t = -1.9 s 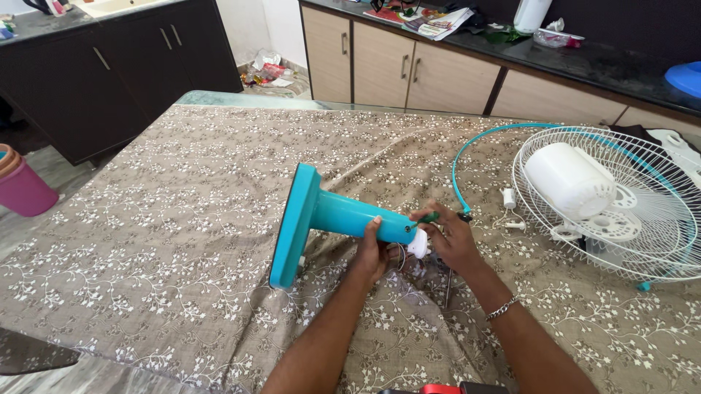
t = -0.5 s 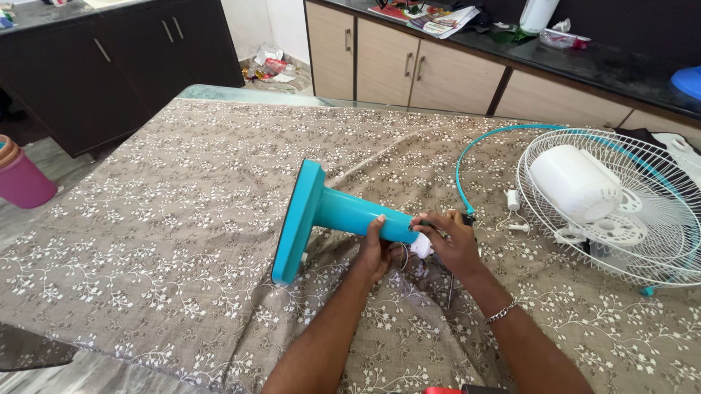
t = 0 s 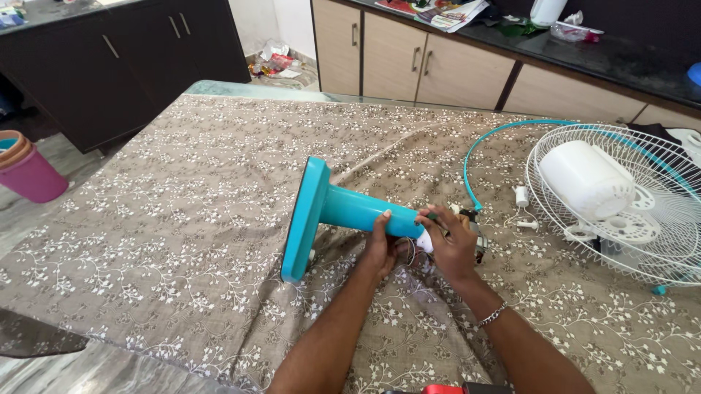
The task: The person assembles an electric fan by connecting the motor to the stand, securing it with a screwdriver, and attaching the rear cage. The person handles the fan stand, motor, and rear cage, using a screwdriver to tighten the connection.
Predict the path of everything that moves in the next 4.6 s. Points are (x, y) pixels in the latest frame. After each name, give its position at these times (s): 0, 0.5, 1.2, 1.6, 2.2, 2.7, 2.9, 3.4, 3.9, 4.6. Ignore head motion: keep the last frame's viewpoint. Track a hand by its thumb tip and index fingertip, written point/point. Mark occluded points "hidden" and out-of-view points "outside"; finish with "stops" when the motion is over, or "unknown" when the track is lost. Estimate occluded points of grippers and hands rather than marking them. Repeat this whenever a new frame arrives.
green screwdriver: (430, 218) (499, 196) (568, 275) (565, 290) stops
left hand: (385, 213)/(400, 214) (400, 216)/(393, 212) (394, 208)/(391, 213) (390, 206)/(386, 210) (389, 210)/(385, 210) (389, 209)/(387, 209) (389, 210)/(386, 210) (391, 213)/(393, 224) (400, 237)/(402, 216) (435, 262)/(454, 227)
right hand: (422, 222)/(428, 206) (479, 197)/(495, 170) (546, 273)/(553, 255) (527, 270)/(527, 267) (536, 223)/(523, 232) (503, 240)/(519, 253) (496, 239)/(514, 247) (501, 246)/(511, 247) (532, 233)/(539, 237) (628, 250)/(632, 226)

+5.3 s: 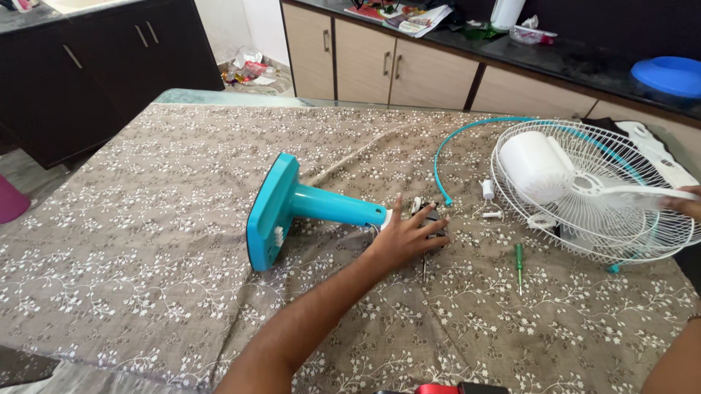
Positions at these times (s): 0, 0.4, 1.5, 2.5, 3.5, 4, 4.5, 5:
teal fan stand with motor: (312, 204) (309, 201) (298, 202) (298, 201) (284, 223) (284, 228) (283, 236) (284, 237)
round white perforated motor cover: (639, 197) (587, 206) (428, 235) (419, 225) (411, 220) stops
left hand: (421, 243)/(451, 236) (413, 254)/(448, 233) (417, 238)/(428, 214) (328, 226)/(346, 190) (323, 240)/(349, 208) (380, 248)/(382, 188) (395, 253)/(413, 204) (399, 218)/(389, 194)

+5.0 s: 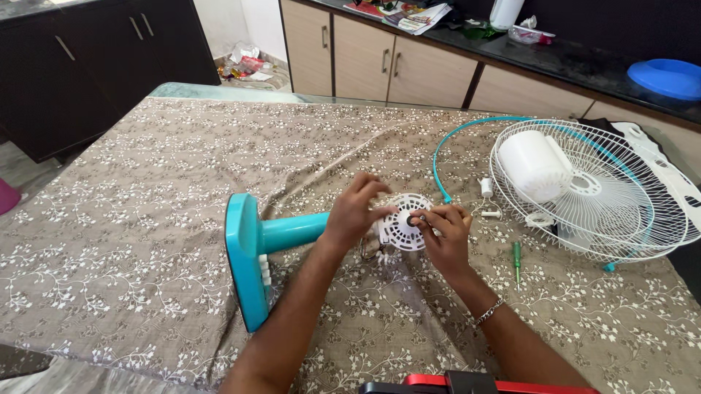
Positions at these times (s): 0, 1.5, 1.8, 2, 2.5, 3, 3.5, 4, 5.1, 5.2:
round white perforated motor cover: (409, 221) (411, 234) (410, 234) (413, 230) (412, 232) (409, 233) stops
left hand: (400, 216)/(390, 191) (414, 238)/(415, 226) (417, 241)/(417, 228) (416, 239)/(415, 229) (414, 238)/(416, 230) (409, 239)/(408, 229) (417, 274)/(399, 204) (412, 275)/(399, 204) (410, 247)/(402, 231) (414, 249)/(403, 233)
right hand: (414, 222)/(414, 214) (419, 254)/(435, 207) (410, 278)/(413, 212) (412, 269)/(416, 207) (410, 270)/(414, 211) (405, 269)/(415, 223) (407, 261)/(414, 233) (406, 255)/(429, 228) stops

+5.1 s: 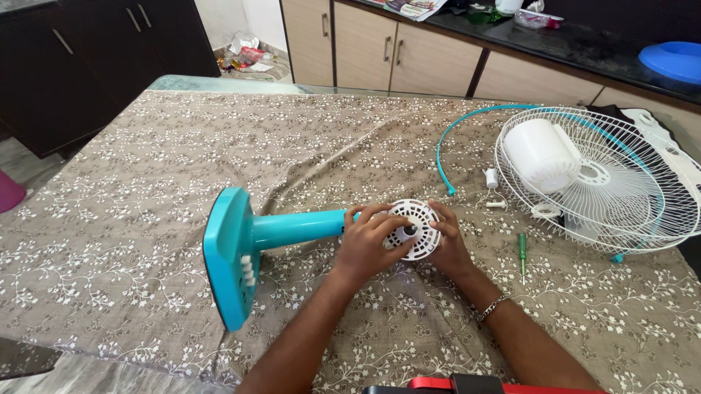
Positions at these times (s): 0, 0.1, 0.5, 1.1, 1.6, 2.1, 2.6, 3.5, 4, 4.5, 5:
right hand: (408, 248)/(431, 222) (407, 250)/(430, 223) (408, 251)/(430, 223) (408, 242)/(431, 196) (410, 242)/(435, 196) (412, 242)/(434, 199) (410, 242)/(431, 200) (413, 238)/(435, 198) (412, 241)/(435, 198) (418, 249)/(437, 191) (465, 218)/(468, 215)

